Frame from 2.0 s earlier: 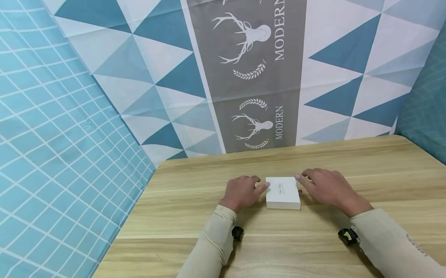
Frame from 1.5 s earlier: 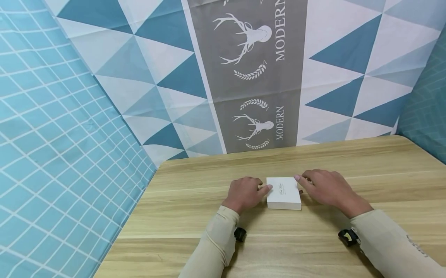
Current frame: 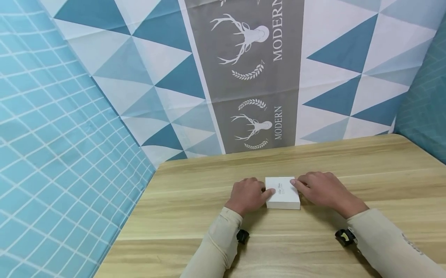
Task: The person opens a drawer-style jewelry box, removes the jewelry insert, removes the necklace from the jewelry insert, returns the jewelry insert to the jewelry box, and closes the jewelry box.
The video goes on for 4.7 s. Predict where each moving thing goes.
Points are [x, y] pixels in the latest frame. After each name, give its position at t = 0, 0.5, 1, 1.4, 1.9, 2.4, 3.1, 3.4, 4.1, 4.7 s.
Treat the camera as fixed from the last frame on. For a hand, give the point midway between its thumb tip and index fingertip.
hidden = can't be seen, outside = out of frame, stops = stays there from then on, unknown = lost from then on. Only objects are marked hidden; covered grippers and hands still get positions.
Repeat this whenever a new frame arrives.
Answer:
right hand: [291, 184] [294, 187] [296, 188] [296, 189] [296, 190] [297, 193] stops

